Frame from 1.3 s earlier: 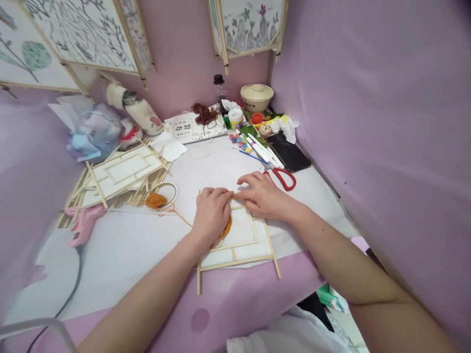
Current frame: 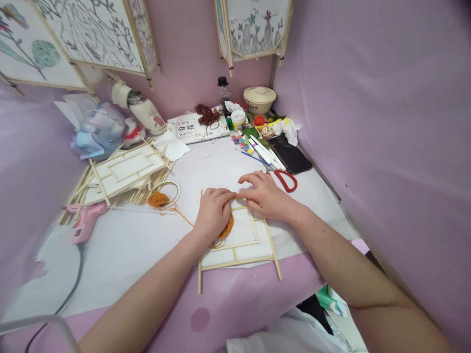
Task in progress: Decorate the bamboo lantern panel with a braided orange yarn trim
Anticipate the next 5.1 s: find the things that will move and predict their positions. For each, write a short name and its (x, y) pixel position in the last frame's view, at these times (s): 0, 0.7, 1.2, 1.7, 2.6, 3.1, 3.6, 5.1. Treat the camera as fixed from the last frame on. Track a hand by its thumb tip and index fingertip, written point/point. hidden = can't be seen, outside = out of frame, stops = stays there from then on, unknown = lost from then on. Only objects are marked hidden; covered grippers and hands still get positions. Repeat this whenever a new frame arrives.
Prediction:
left hand: (228, 201)/(237, 196) (227, 199)/(237, 195) (227, 200)/(237, 194) (229, 200)/(236, 193) (232, 199)/(228, 196) (231, 203)/(225, 207) (228, 206)/(229, 210) (227, 211)/(229, 214)

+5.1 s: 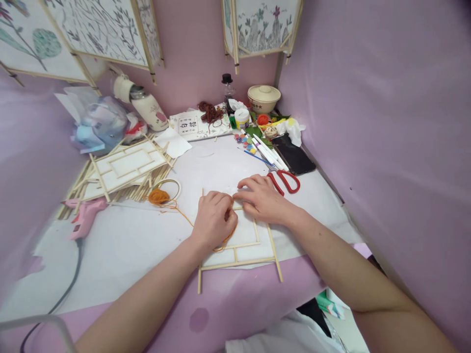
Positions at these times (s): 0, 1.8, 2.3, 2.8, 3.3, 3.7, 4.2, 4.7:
left hand: (229, 210)/(231, 214) (226, 208)/(228, 211) (227, 208)/(228, 211) (226, 208)/(228, 211) (227, 207)/(228, 210) (227, 207)/(228, 210) (227, 206)/(228, 209) (224, 203)/(224, 206)

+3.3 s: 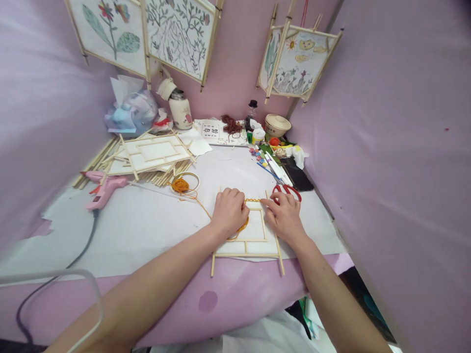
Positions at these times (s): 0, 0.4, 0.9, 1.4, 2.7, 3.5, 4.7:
left hand: (243, 204)/(244, 207) (244, 204)/(244, 207) (244, 204)/(243, 206) (241, 200)/(241, 203) (240, 195)/(240, 198) (243, 195)/(245, 196) (245, 193)/(245, 195)
right hand: (270, 209)/(261, 202) (272, 207)/(265, 197) (266, 203)/(257, 197) (256, 201)/(248, 201) stops

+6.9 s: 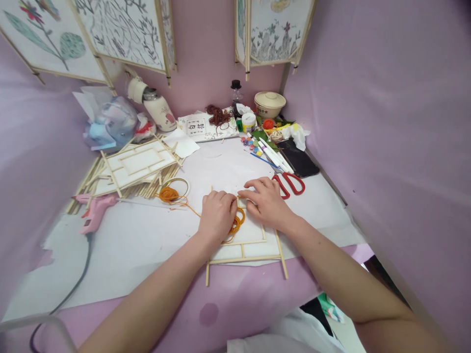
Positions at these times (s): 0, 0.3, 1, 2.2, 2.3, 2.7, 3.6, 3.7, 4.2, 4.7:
left hand: (235, 200)/(235, 203) (236, 200)/(236, 203) (235, 200)/(234, 203) (231, 193)/(233, 190) (231, 192)/(233, 189) (232, 191)/(234, 189) (233, 192)/(234, 189) (232, 192)/(235, 189) (232, 191)/(233, 186) (230, 198)/(232, 191)

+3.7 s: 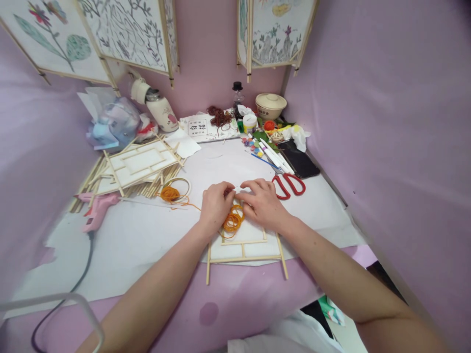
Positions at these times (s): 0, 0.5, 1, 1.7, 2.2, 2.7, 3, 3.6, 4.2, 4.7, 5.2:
left hand: (233, 192)/(235, 189) (232, 191)/(234, 186) (231, 198)/(233, 191) (229, 200)/(232, 192) (229, 202)/(231, 191) (229, 203)/(231, 192) (228, 204)/(231, 192) (221, 206)/(222, 194) (221, 204)/(221, 194) (219, 201)/(220, 192) (221, 193)/(221, 184)
right hand: (245, 203)/(235, 198) (245, 203)/(236, 200) (245, 203)/(235, 200) (245, 202)/(236, 196) (243, 204)/(233, 196) (262, 189)/(257, 182) (274, 192)/(272, 191) (241, 186)/(234, 186) (236, 199)/(229, 200) stops

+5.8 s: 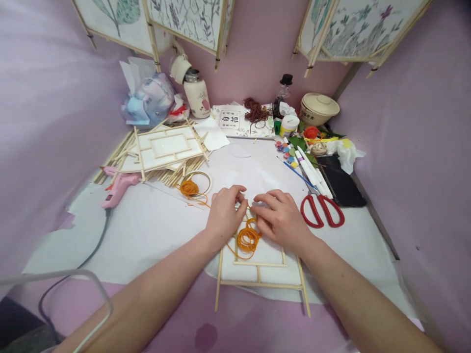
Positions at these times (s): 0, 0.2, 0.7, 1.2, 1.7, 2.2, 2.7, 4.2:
left hand: (244, 201)/(246, 191) (244, 201)/(246, 191) (246, 201)/(247, 192) (245, 200)/(247, 191) (246, 201)/(248, 191) (246, 200)/(249, 191) (246, 200)/(249, 191) (245, 213)/(249, 204)

